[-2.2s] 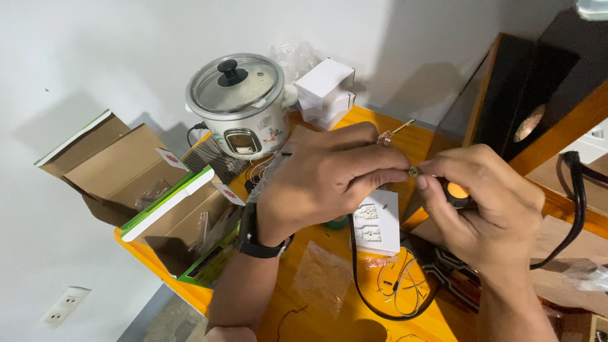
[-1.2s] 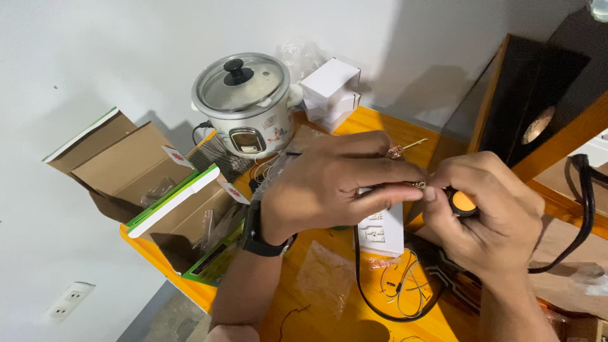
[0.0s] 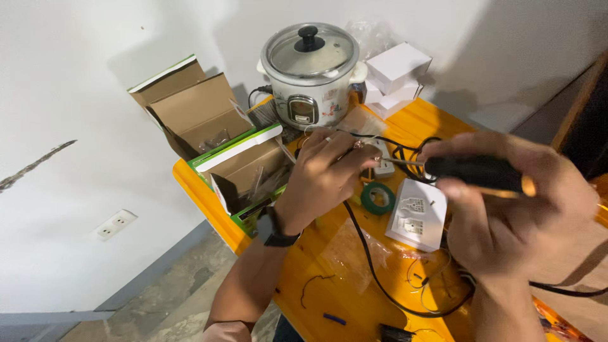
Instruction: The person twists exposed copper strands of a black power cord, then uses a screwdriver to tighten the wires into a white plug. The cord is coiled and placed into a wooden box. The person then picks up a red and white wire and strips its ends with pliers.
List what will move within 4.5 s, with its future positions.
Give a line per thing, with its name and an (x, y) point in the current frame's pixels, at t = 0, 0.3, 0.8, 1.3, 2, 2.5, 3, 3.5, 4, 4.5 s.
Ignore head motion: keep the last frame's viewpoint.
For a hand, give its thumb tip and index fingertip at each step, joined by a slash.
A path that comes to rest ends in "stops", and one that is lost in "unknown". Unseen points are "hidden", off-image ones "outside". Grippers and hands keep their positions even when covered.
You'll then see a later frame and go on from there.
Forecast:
black and orange screwdriver: (461, 171) (463, 148) (459, 147) (434, 147) (430, 154) (501, 175) outside outside outside (451, 271)
black power cord with brass prongs: (375, 280) (377, 283) (379, 283) (380, 285) (379, 285) (384, 288) (430, 309) (442, 316) (413, 301) (405, 301)
left hand: (368, 161)/(371, 155) (374, 157)/(381, 153) (370, 159)/(376, 154) (361, 159)/(369, 154) (361, 162)/(370, 155) (392, 173)/(404, 166) (545, 216)/(556, 209) (570, 246)/(590, 254) (490, 222)/(510, 226) (459, 193)/(464, 188)
right hand: (446, 175)/(515, 161) (446, 152)/(506, 130) (433, 151)/(507, 129) (454, 164)/(485, 145) (453, 175)/(475, 163) (510, 186)/(558, 181) outside outside outside (440, 278)/(443, 254)

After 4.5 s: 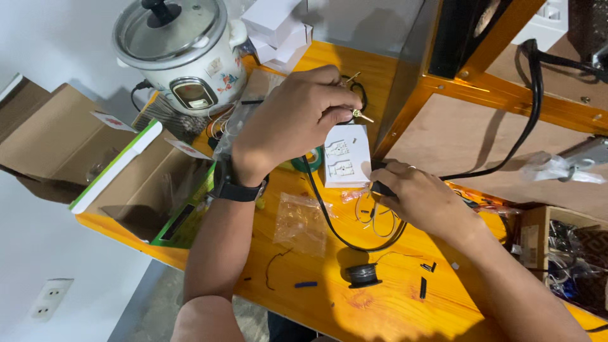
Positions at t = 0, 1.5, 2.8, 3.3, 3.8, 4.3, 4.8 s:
black and orange screwdriver: (382, 189) (420, 235) stops
black power cord with brass prongs: (338, 237) (364, 227) stops
white plug shell half: (337, 148) (459, 127) (477, 131) (477, 117) (472, 115) (478, 134) (475, 134)
left hand: (353, 113)/(357, 106) (452, 124)/(453, 112) (462, 116)/(477, 107) (465, 108)/(471, 94) (463, 107)/(473, 95) (464, 130)/(476, 114) (472, 142)/(486, 113)
right hand: (375, 199)/(372, 177) (466, 149)/(500, 100) (535, 123)/(546, 117) (520, 124)/(526, 120) (512, 137)/(527, 127) (529, 130)/(533, 119) (529, 140)/(524, 130)

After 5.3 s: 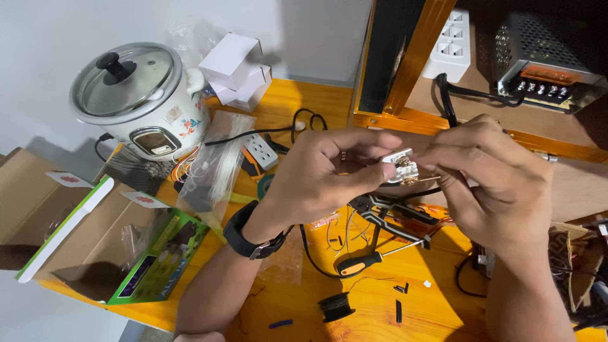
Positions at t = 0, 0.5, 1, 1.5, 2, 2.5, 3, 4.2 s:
black power cord with brass prongs: (313, 263) (311, 265) (308, 265) (306, 273) (308, 271) (312, 271) (307, 276) (318, 265)
white plug shell half: (401, 166) (396, 165) (386, 165) (391, 168) (388, 170) (391, 182) (396, 202) (427, 170)
left hand: (388, 173)/(396, 144) (389, 170)/(393, 149) (380, 163)/(383, 153) (380, 164)/(388, 152) (377, 164)/(387, 156) (383, 186)/(379, 173) (381, 188)/(374, 166) (393, 213)/(404, 170)
right hand: (438, 163)/(426, 155) (429, 167)/(417, 159) (417, 179)/(408, 167) (429, 174)/(411, 166) (426, 183)/(411, 175) (416, 187)/(403, 176) (399, 199)/(401, 182) (438, 163)/(439, 158)

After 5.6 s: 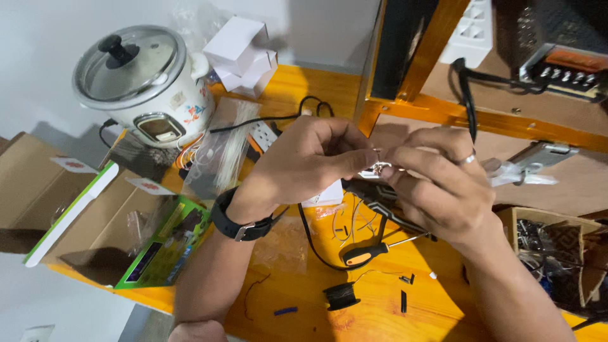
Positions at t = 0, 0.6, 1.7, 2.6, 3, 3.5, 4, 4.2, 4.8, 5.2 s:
black power cord with brass prongs: (314, 253) (306, 245) (310, 253) (312, 253) (313, 253) (311, 255) (313, 263) (317, 256) (321, 248) (328, 253)
white plug shell half: (374, 169) (328, 128) (370, 156) (374, 173) (375, 174) (381, 173) (390, 174) (398, 159) (415, 154) (415, 150)
white plug shell half: hidden (308, 190) (405, 139) (376, 162) (378, 164) (385, 163) (392, 167) (399, 153) (415, 161) (416, 159)
left hand: (375, 159)/(368, 162) (325, 123)/(326, 124) (365, 148)/(357, 158) (358, 165)/(373, 159) (361, 165)/(375, 159) (361, 138)/(379, 152) (383, 156)/(386, 172) (396, 172)/(390, 141) (379, 156)/(397, 141) (383, 156)/(408, 140)
right hand: (388, 173)/(395, 173) (339, 198)/(338, 188) (410, 160)/(421, 139) (387, 184)/(385, 154) (395, 184)/(388, 165) (400, 181)/(394, 167) (413, 172)/(405, 158) (420, 158)/(415, 146) (418, 156)/(438, 147) (429, 164)/(444, 143)

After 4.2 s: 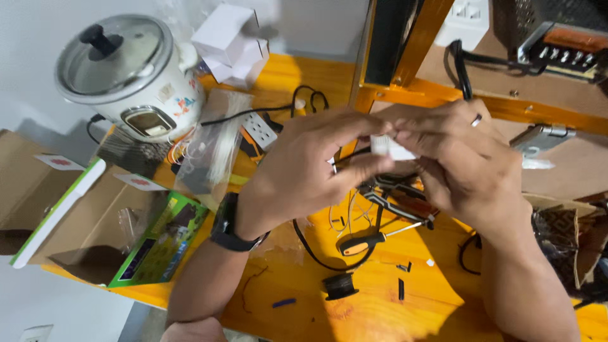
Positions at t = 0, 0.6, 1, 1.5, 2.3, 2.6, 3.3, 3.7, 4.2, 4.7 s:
black power cord with brass prongs: (310, 253) (314, 245) (321, 249) (324, 248) (317, 251) (317, 252) (299, 251) (277, 251) (270, 264) (267, 274)
white plug shell half: (390, 152) (408, 146) (408, 142) (419, 149) (422, 160) (420, 151) (346, 122) (269, 120) (279, 138) (289, 163)
white plug shell half: (391, 145) (408, 154) (409, 151) (419, 158) (424, 167) (421, 160) (348, 130) (266, 116) (276, 134) (286, 160)
left hand: (389, 165)/(382, 133) (371, 150)/(389, 133) (375, 150)/(400, 132) (393, 159)/(402, 145) (396, 168)/(404, 153) (392, 168)/(401, 153) (321, 130)/(330, 116) (267, 129)/(266, 116) (271, 145)/(278, 150) (292, 164)/(299, 162)
right hand: (412, 151)/(408, 138) (410, 148)/(431, 138) (422, 157)/(437, 134) (530, 100)/(528, 89) (436, 158)/(427, 138) (429, 175)/(425, 146) (391, 155)/(412, 123) (322, 165)/(306, 152) (315, 162)/(313, 155) (295, 160)/(289, 152)

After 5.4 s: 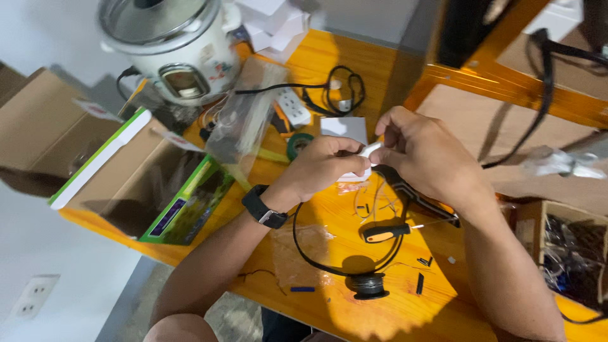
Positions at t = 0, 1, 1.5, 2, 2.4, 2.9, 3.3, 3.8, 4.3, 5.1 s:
black and orange screwdriver: (391, 232) (385, 232) (582, 149) (562, 148) (550, 149) (525, 158) (535, 156) (537, 160) (540, 156) (551, 161)
black power cord with brass prongs: (304, 256) (356, 249) (351, 248) (351, 248) (348, 248) (343, 250) (351, 251) stops
white plug shell half: (371, 155) (462, 133) (462, 144) (467, 160) (464, 161) (457, 162) (464, 162) stops
white plug shell half: (370, 151) (462, 139) (462, 151) (468, 167) (465, 167) (458, 168) (464, 168) stops
small dark screw: hidden (459, 135) (459, 147) (465, 161) (461, 163) (455, 164) (462, 163) stops
left hand: (363, 166)/(368, 166) (446, 140)/(442, 151) (451, 153)/(442, 163) (456, 167)/(452, 171) (456, 168)/(451, 172) (449, 167)/(445, 169) (452, 169)/(445, 178) (454, 171)/(447, 178) stops
right hand: (374, 155)/(382, 135) (407, 239)/(393, 229) (576, 173)/outside (561, 164)/outside (545, 168)/outside (570, 172)/outside (598, 182)/outside (585, 171)/outside outside outside

